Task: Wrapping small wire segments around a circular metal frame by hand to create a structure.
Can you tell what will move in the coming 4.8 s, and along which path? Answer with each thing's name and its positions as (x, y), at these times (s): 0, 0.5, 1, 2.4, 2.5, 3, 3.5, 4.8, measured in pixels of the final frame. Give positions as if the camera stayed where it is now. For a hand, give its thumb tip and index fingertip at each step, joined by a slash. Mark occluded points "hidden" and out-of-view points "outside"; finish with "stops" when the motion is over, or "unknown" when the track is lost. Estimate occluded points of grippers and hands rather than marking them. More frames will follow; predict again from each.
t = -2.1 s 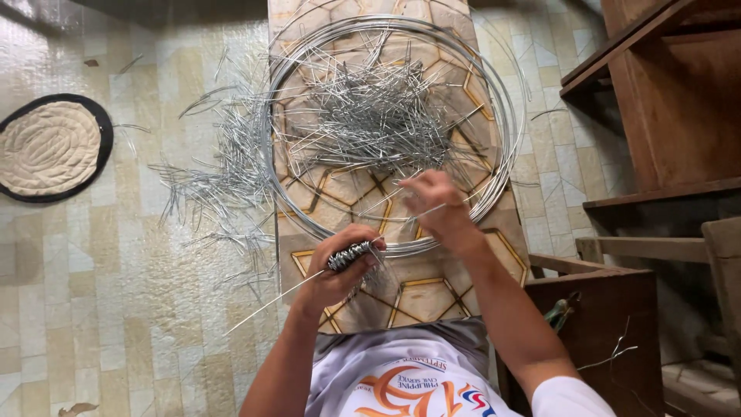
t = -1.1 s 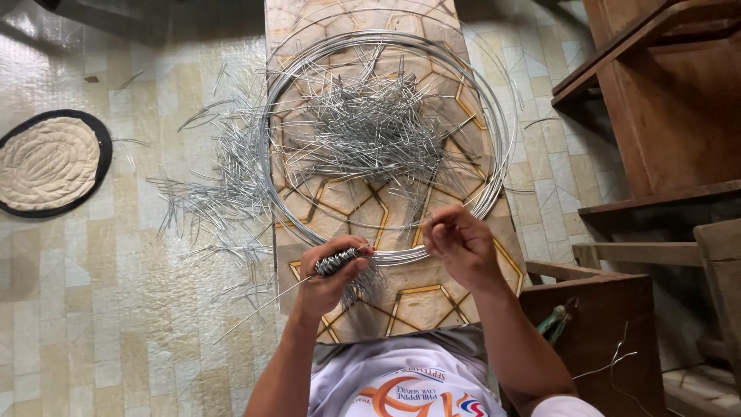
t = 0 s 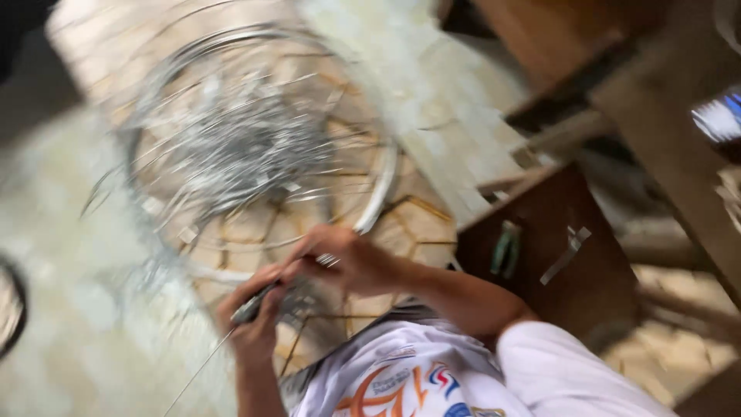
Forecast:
long wire strung with a bunch of wire segments: (257, 305) (237, 320) (233, 321) (231, 324) (230, 326) (233, 328) (234, 329) (226, 326)
left hand: (276, 289)/(275, 275) (268, 297)/(266, 290) (264, 298)/(264, 291) (259, 302)/(259, 295) (263, 303)/(259, 293) (268, 310)/(267, 300) (268, 311)/(268, 303) (261, 307)/(259, 298)
right hand: (295, 267)/(286, 268) (346, 179)/(343, 172) (330, 203)/(333, 195) (319, 268)/(315, 261) (309, 287)/(308, 279) (303, 224)/(300, 216) (267, 235)/(291, 230) (326, 290)/(334, 291)

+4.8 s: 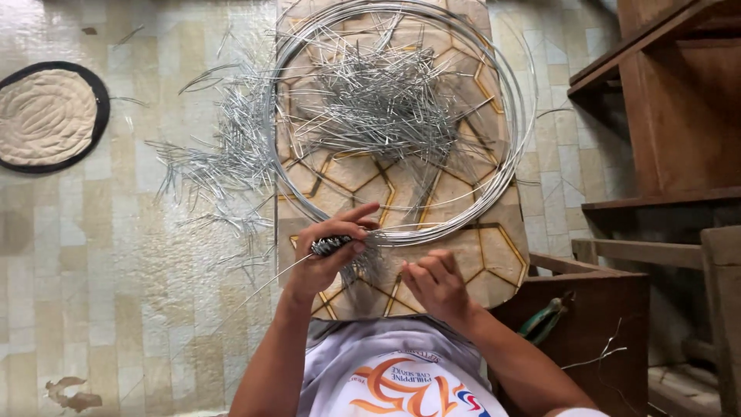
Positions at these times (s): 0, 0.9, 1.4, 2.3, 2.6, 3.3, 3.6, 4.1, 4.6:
short bent wire segment: hidden hidden hidden (443, 199) (397, 222) hidden hidden hidden hidden
right hand: (402, 264)/(410, 268) (442, 183)/(402, 195) (353, 157)/(352, 159) (446, 205)/(450, 199) (401, 236)/(403, 227) (380, 159)/(381, 159) (361, 145)/(363, 151) (369, 154)/(371, 154) (384, 162)/(385, 161)

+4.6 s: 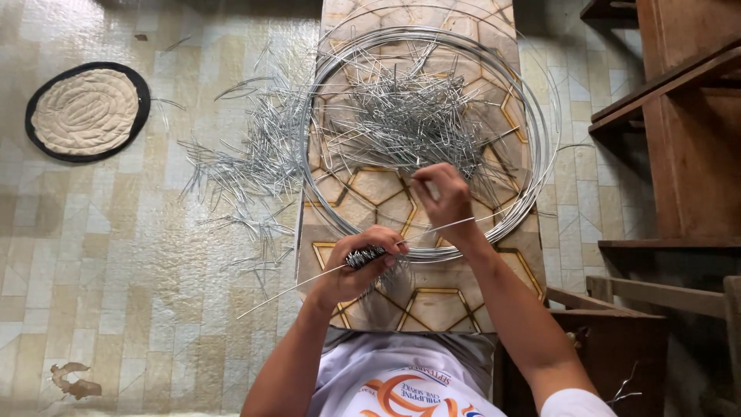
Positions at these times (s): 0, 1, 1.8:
long wire strung with a bunch of wire segments: (365, 256) (360, 260) (381, 274)
short bent wire segment: (411, 176) (410, 246) (437, 228)
left hand: (397, 261)/(399, 255) (387, 263)/(394, 252) (395, 296)/(406, 243)
right hand: (412, 181)/(414, 180) (422, 259)/(421, 257) (458, 218)/(454, 217)

